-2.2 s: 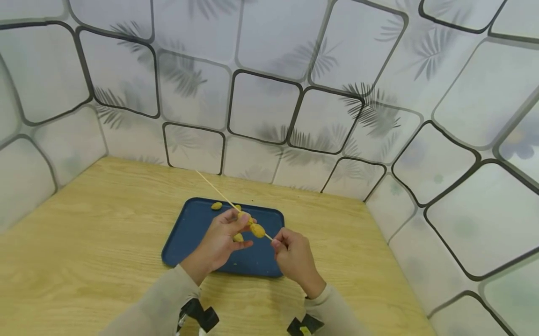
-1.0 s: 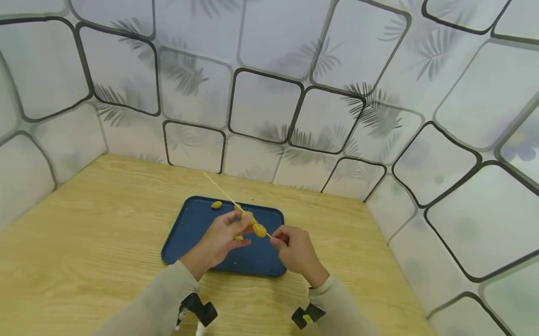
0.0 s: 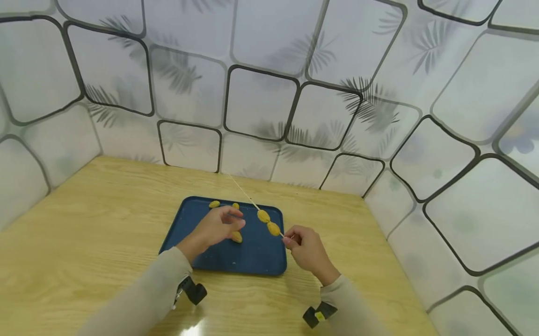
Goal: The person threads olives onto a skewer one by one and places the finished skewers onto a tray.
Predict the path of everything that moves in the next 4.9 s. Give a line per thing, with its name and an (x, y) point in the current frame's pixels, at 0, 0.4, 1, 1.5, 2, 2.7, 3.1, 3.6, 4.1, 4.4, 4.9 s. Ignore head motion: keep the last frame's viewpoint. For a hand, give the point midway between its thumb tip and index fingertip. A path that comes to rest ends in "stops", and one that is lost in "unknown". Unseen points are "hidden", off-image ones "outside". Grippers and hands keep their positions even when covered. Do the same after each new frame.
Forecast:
wooden skewer: (258, 208) (271, 209) (277, 214) (267, 225) (262, 231) (262, 229) (263, 228) (262, 226) (257, 225) (256, 224) (251, 221)
yellow olive: (274, 229) (287, 232) (295, 237) (290, 248) (288, 253) (290, 253) (289, 252) (289, 249) (284, 249) (282, 248) (275, 242)
yellow olive: (264, 217) (278, 219) (284, 224) (278, 235) (276, 243) (277, 242) (277, 240) (275, 239) (271, 237) (268, 236) (262, 231)
large yellow olive: (237, 237) (237, 237) (233, 211) (220, 191) (219, 192) (220, 194) (221, 195) (222, 196) (225, 201) (228, 204) (233, 209)
left hand: (245, 219) (243, 231) (234, 212) (222, 186) (219, 185) (220, 187) (220, 189) (223, 191) (226, 197) (230, 201) (235, 206)
right hand: (283, 240) (295, 243) (302, 250) (299, 258) (299, 263) (299, 263) (298, 261) (297, 257) (294, 257) (292, 255) (287, 249)

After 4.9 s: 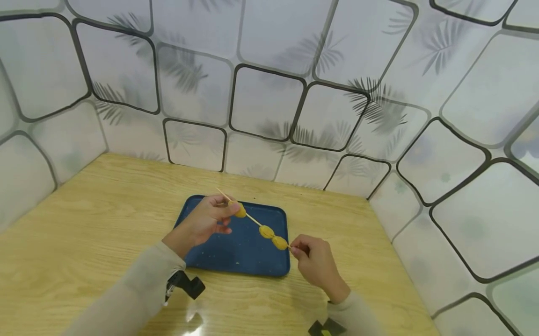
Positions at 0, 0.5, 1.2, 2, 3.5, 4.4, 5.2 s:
wooden skewer: (255, 221) (252, 218) (247, 218) (250, 216) (271, 217) (265, 222) (268, 227)
yellow olive: (280, 243) (275, 240) (272, 239) (274, 236) (290, 239) (289, 245) (296, 251)
yellow olive: (266, 231) (262, 229) (259, 229) (260, 226) (280, 227) (277, 234) (283, 240)
large yellow olive: (238, 209) (243, 214) (244, 216) (247, 215) (267, 214) (264, 221) (269, 227)
left hand: (240, 206) (246, 210) (250, 212) (251, 209) (223, 210) (225, 190) (222, 187)
right hand: (291, 251) (286, 248) (284, 246) (285, 244) (301, 247) (299, 253) (305, 259)

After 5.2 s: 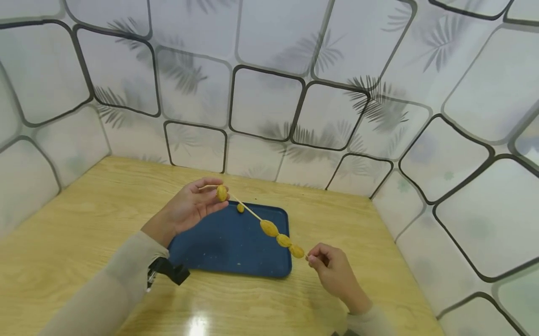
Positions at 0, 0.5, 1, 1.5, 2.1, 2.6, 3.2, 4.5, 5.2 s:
wooden skewer: (269, 228) (266, 229) (265, 230) (267, 228) (269, 227) (267, 225) (263, 225) (257, 224) (262, 220)
yellow olive: (296, 251) (295, 253) (294, 254) (295, 252) (297, 251) (295, 248) (291, 246) (283, 242) (289, 239)
yellow olive: (284, 241) (282, 243) (281, 244) (282, 242) (284, 241) (282, 239) (277, 237) (269, 233) (275, 230)
large yellow olive: (269, 228) (267, 230) (266, 231) (268, 230) (269, 228) (267, 226) (261, 225) (252, 222) (260, 220)
yellow olive: (222, 192) (220, 195) (219, 194) (223, 195) (228, 199) (234, 201) (234, 209) (237, 211) (244, 210)
left hand: (221, 188) (220, 190) (218, 189) (220, 188) (227, 193) (234, 195) (235, 203) (240, 207) (245, 201)
right hand: (306, 259) (304, 260) (304, 261) (305, 259) (306, 257) (304, 255) (302, 252) (295, 246) (300, 246)

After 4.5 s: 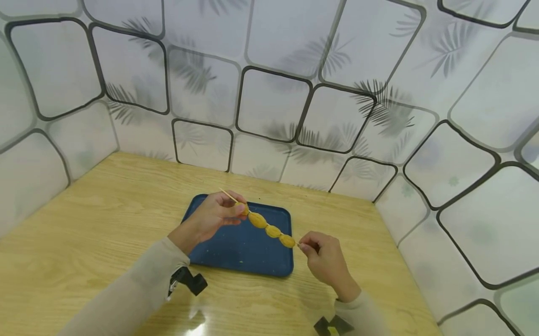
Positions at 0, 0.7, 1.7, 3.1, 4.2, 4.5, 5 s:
wooden skewer: (261, 222) (266, 219) (287, 225) (287, 226) (279, 226) stops
yellow olive: (287, 241) (292, 239) (308, 246) (309, 246) (304, 248) stops
yellow olive: (273, 231) (279, 230) (296, 234) (297, 235) (292, 237) stops
large yellow olive: (257, 220) (264, 218) (283, 222) (284, 223) (279, 226) stops
yellow olive: (243, 209) (249, 208) (270, 210) (270, 212) (265, 214) (263, 214) (261, 216)
yellow olive: hidden hidden (245, 207) (228, 228) (227, 186) stops
left hand: (245, 205) (251, 200) (248, 207) (235, 227) (227, 181) (226, 188) (229, 185)
right hand: (299, 246) (303, 245) (318, 254) (320, 254) (316, 256) stops

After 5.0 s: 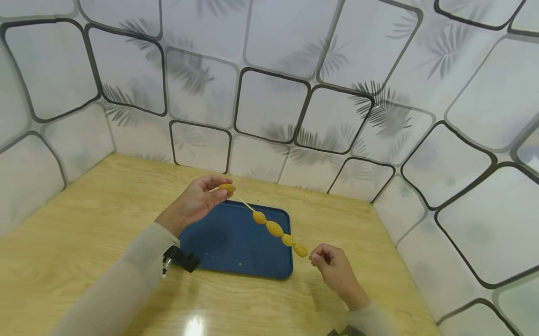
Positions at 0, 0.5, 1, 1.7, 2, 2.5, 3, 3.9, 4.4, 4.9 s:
wooden skewer: (275, 229) (271, 227) (272, 225) (269, 226) (270, 226) (270, 225) (270, 223) (271, 224) (266, 221) (263, 219)
yellow olive: (301, 250) (299, 250) (299, 248) (296, 248) (297, 248) (297, 247) (297, 245) (299, 244) (294, 242) (290, 240)
yellow olive: (288, 241) (286, 240) (286, 237) (283, 238) (284, 238) (284, 237) (284, 235) (285, 235) (280, 233) (277, 231)
large yellow olive: (275, 229) (272, 228) (272, 225) (269, 227) (270, 226) (270, 226) (270, 224) (271, 224) (266, 221) (262, 219)
yellow olive: (259, 217) (257, 218) (256, 214) (254, 216) (256, 215) (256, 214) (254, 213) (256, 214) (250, 210) (247, 208)
yellow olive: (227, 189) (227, 184) (228, 184) (228, 188) (227, 190) (227, 191) (230, 192) (235, 198) stops
left hand: (228, 186) (225, 182) (229, 183) (228, 183) (227, 186) (228, 187) (230, 187) (238, 194) stops
right hand: (311, 257) (310, 256) (309, 254) (307, 255) (307, 255) (308, 254) (308, 252) (309, 249) (306, 248) (302, 246)

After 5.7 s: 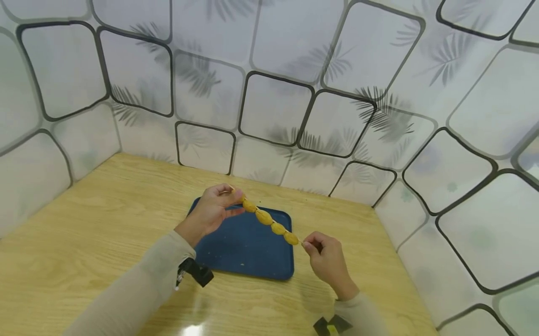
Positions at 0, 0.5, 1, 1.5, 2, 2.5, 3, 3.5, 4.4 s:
wooden skewer: (264, 217) (267, 215) (264, 214) (260, 214) (250, 219) (246, 224) stops
yellow olive: (291, 238) (293, 233) (288, 232) (280, 230) (269, 230) (262, 233) stops
yellow olive: (278, 229) (280, 225) (276, 223) (269, 221) (258, 224) (252, 227) stops
large yellow olive: (264, 217) (265, 215) (263, 214) (256, 212) (245, 215) (240, 221) stops
yellow olive: (249, 206) (250, 205) (249, 203) (245, 202) (234, 208) (229, 215) stops
yellow olive: (238, 197) (239, 197) (238, 194) (235, 194) (225, 201) (221, 210) stops
left hand: (240, 194) (241, 191) (228, 197) (202, 206) (185, 222) (185, 225) (185, 226) (186, 226) (183, 230)
right hand: (303, 245) (304, 239) (300, 237) (291, 235) (280, 236) (274, 235) (271, 239) (269, 237) (274, 229)

